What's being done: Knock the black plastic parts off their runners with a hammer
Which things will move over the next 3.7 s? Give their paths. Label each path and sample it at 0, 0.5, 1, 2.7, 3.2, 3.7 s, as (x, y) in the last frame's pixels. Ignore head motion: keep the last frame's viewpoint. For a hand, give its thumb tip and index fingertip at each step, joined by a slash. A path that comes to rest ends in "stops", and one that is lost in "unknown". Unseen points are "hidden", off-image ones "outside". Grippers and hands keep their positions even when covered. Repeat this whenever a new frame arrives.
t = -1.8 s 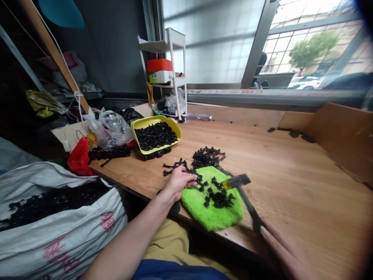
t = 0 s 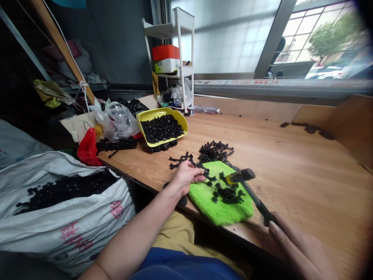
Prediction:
hammer with yellow tip: (235, 189) (234, 190) (231, 189) hidden hidden (259, 181)
black plastic runner with parts: (202, 170) (201, 169) (201, 168) (205, 172) (207, 177) (208, 177)
left hand: (205, 170)/(196, 167) (206, 170)/(194, 166) (209, 170)/(194, 165) (208, 167)/(208, 168) (209, 171)/(210, 174) (209, 172)/(208, 176)

